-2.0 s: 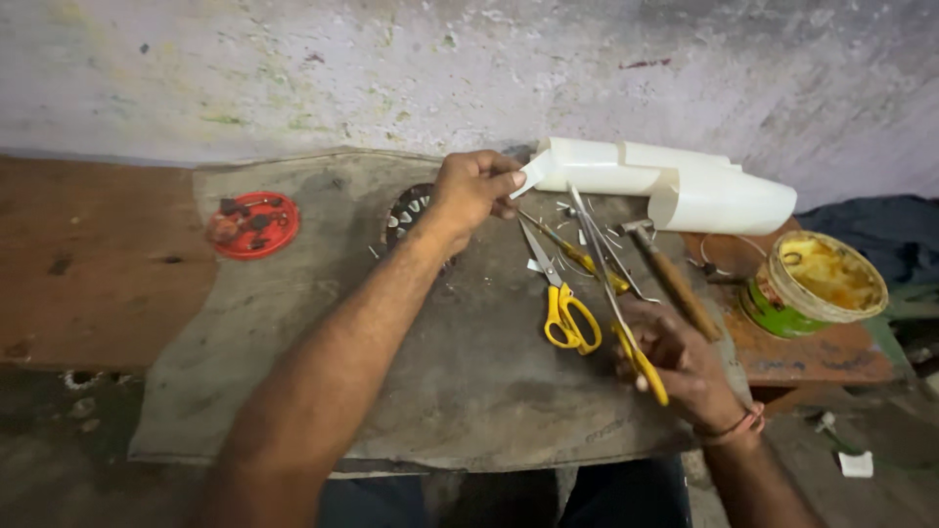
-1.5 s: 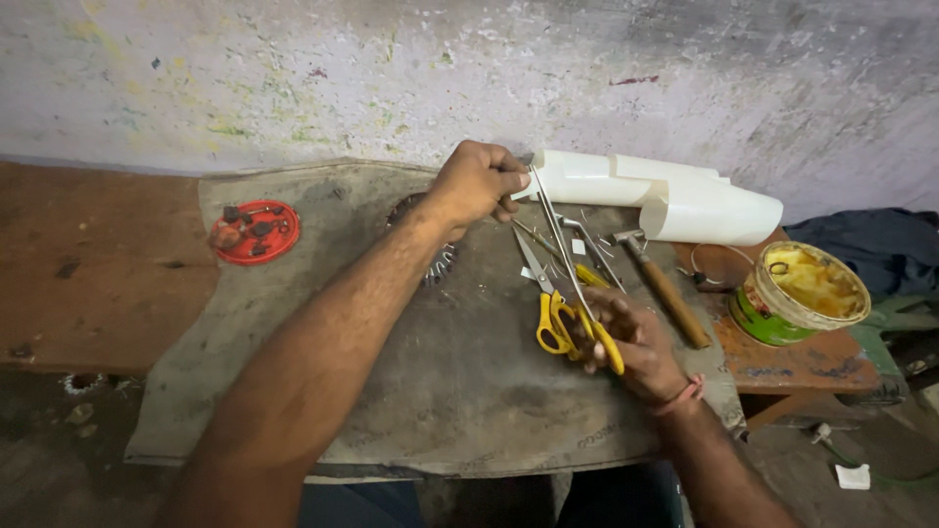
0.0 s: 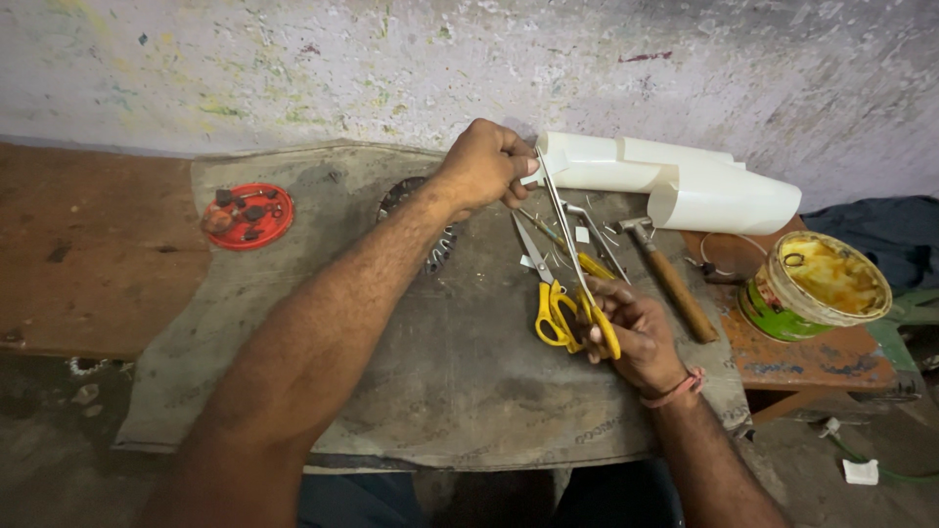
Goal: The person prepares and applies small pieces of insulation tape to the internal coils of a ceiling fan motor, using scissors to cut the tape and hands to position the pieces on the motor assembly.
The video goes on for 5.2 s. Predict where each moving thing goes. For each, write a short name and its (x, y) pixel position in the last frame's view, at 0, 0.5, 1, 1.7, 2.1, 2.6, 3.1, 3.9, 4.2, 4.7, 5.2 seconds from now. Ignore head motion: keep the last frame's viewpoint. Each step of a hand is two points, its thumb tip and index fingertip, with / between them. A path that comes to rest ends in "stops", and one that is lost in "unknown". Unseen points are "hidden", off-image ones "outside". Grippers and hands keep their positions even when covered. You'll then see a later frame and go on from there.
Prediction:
large yellow-handled shears: (580, 273) (579, 280) (579, 289) (631, 266) (637, 274) stops
smaller yellow-handled scissors: (549, 287) (549, 287) (549, 287) (549, 287) (543, 295) (565, 282) stops
small white insulation piece: (530, 179) (528, 182) (524, 193) (503, 281) (504, 286) (503, 285) (504, 288) stops
curled white insulation strip: (550, 163) (549, 165) (539, 172) (530, 212) stops
left hand: (533, 162)/(533, 168) (531, 167)/(529, 173) (528, 178)/(527, 183) (501, 276)/(500, 273) (497, 277)/(500, 272) (494, 277)/(494, 256) (493, 280)/(495, 248) (490, 279)/(493, 262) (491, 286)/(495, 264) stops
right hand: (595, 332)/(582, 284) (592, 336)/(577, 290) (594, 345)/(588, 297) (653, 301)/(660, 292) (533, 296)/(544, 273) (516, 283)/(502, 265) (510, 283)/(505, 277) (513, 284)/(507, 283) (513, 288)/(503, 287) (513, 292)/(506, 291) (520, 295)/(506, 292)

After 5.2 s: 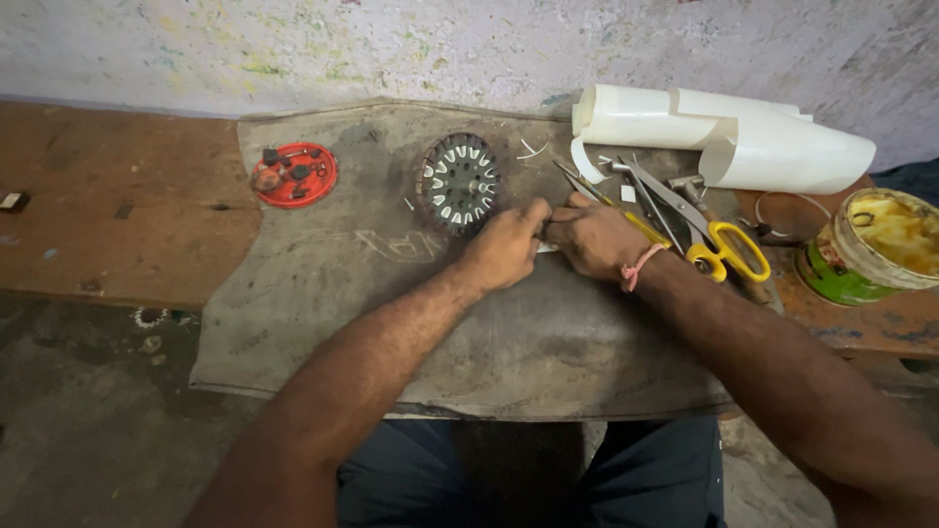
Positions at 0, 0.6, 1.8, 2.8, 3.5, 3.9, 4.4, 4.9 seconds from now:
smaller yellow-handled scissors: (619, 233) (618, 229) (638, 202) (650, 265) (641, 253) (637, 253) (639, 257) (635, 267)
left hand: (533, 240)/(540, 214) (528, 247)/(540, 226) (547, 248)/(538, 201) (540, 254)/(546, 183) (538, 262)/(539, 189) (536, 266)/(538, 193) (537, 269)/(518, 190) (530, 253)/(519, 164)
right hand: (566, 248)/(551, 244) (574, 249)/(557, 233) (616, 213)/(625, 203) (569, 250)/(578, 232) (562, 244)/(564, 233) (562, 244)/(556, 234) (570, 230)/(570, 218) (571, 256)/(553, 237)

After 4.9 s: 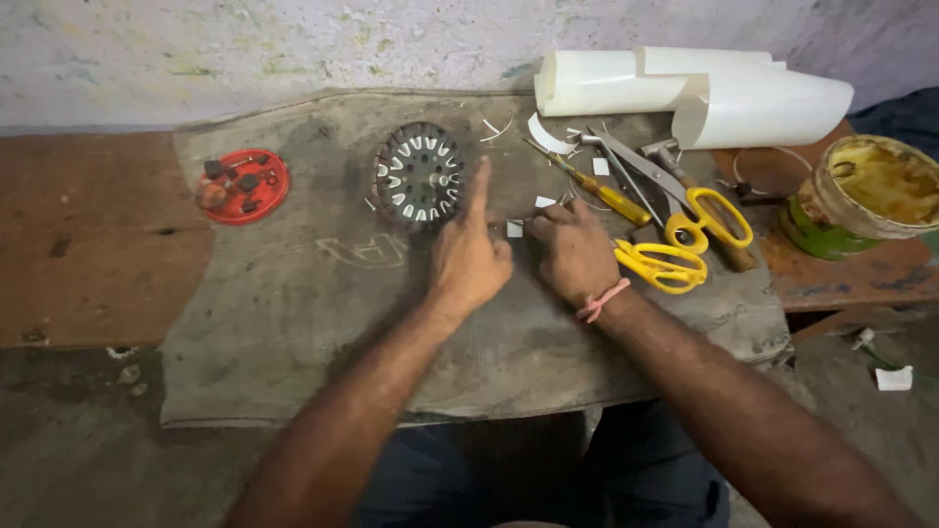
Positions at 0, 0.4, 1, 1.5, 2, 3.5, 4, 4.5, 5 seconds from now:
smaller yellow-handled scissors: (613, 249) (612, 248) (612, 254) (615, 258) (615, 259) (665, 186) stops
left hand: (501, 246)/(476, 153) (497, 254)/(504, 163) (497, 253)/(499, 175) (498, 252)/(498, 174) (500, 237)/(498, 179) (514, 230)/(513, 224) (514, 235)/(512, 229) (516, 234)/(514, 234) (514, 238)/(513, 237)
right hand: (546, 244)/(525, 226) (548, 249)/(522, 228) (544, 256)/(519, 233) (546, 263)/(522, 240) (546, 264)/(522, 244) (539, 236)/(529, 222) stops

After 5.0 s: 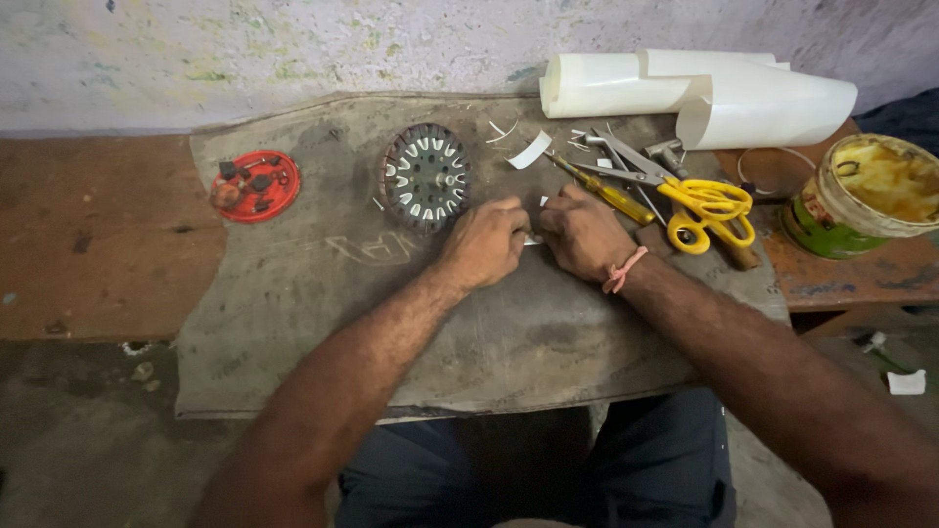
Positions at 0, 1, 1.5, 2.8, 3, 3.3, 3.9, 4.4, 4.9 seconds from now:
smaller yellow-handled scissors: (668, 186) (668, 186) (668, 186) (648, 243) (647, 244) (647, 234) (640, 232) (637, 241) (633, 248)
left hand: (520, 236)/(520, 235) (520, 234)/(522, 236) (515, 243)/(528, 237) (536, 247)/(528, 241) (530, 251)/(528, 242) (529, 253)/(529, 238) (529, 253)/(526, 240) (531, 255)/(527, 240) (539, 261)/(530, 240)
right hand: (546, 235)/(546, 233) (557, 247)/(550, 240) (577, 244)/(556, 230) (578, 229)/(578, 214) (576, 231)/(577, 213) (560, 225)/(565, 217) (555, 224)/(551, 212) (555, 225)/(560, 211) (560, 242)/(547, 223)

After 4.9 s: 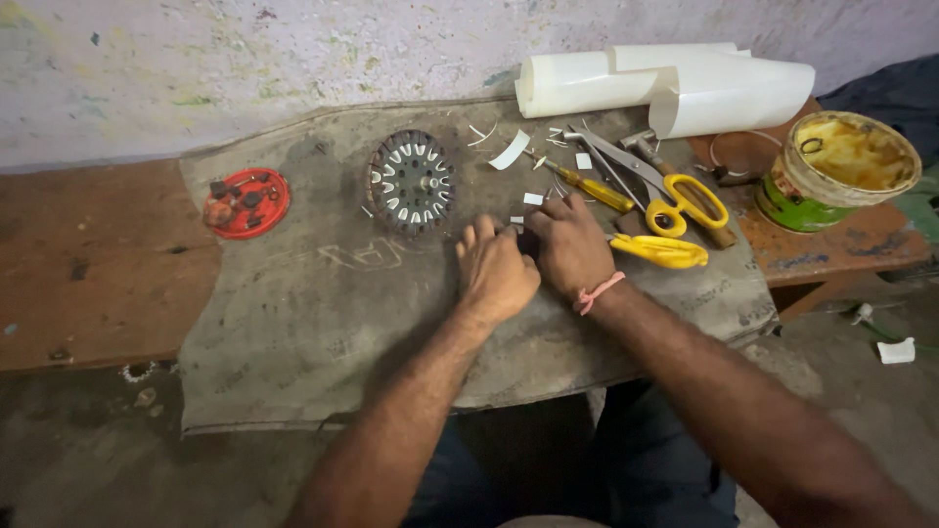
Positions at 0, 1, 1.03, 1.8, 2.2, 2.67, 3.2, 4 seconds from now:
smaller yellow-handled scissors: (610, 241) (610, 249) (610, 249) (623, 246) (677, 188) stops
small white insulation piece: (516, 224) (519, 228) (519, 228) (521, 220) (521, 220) (540, 172) (540, 172) (530, 184)
left hand: (524, 259)/(514, 240) (495, 237)/(514, 195) (494, 237)/(513, 197) (508, 222)/(511, 195) (512, 215)/(518, 196) (532, 176)/(537, 145) (524, 174)/(524, 149) (525, 185)/(524, 181)
right hand: (542, 240)/(529, 223) (546, 252)/(524, 233) (546, 253)/(524, 234) (561, 259)/(536, 229) (601, 177)/(587, 160) (550, 160)/(544, 162) (547, 173)/(551, 157) (534, 185)/(541, 182)

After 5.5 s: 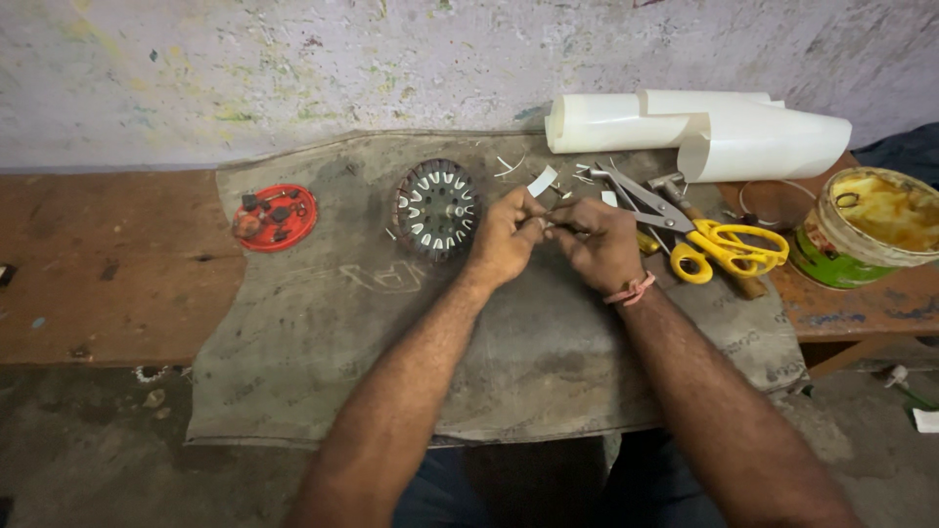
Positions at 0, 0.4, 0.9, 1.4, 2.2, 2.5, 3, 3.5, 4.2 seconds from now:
round fan motor stator: (437, 210) (437, 210) (454, 211) (463, 220) (459, 223) (462, 224) stops
small white insulation piece: (547, 223) (552, 218) (550, 219) (499, 214) (473, 223) (475, 225) (473, 231) stops
left hand: (543, 218)/(544, 214) (399, 132)/(397, 122) (431, 153)/(460, 155) (449, 170)/(461, 166) (453, 186)/(464, 174) (459, 188)/(468, 176) (461, 191)/(469, 175) (463, 191)/(473, 178) (466, 191)/(476, 177)
right hand: (552, 231)/(551, 218) (557, 229)/(562, 213) (555, 232)/(559, 219) (504, 225)/(505, 211) (481, 228)/(484, 221) (484, 228)/(486, 224) (478, 235)/(481, 231) (483, 241)/(486, 236) (485, 243)/(487, 228)

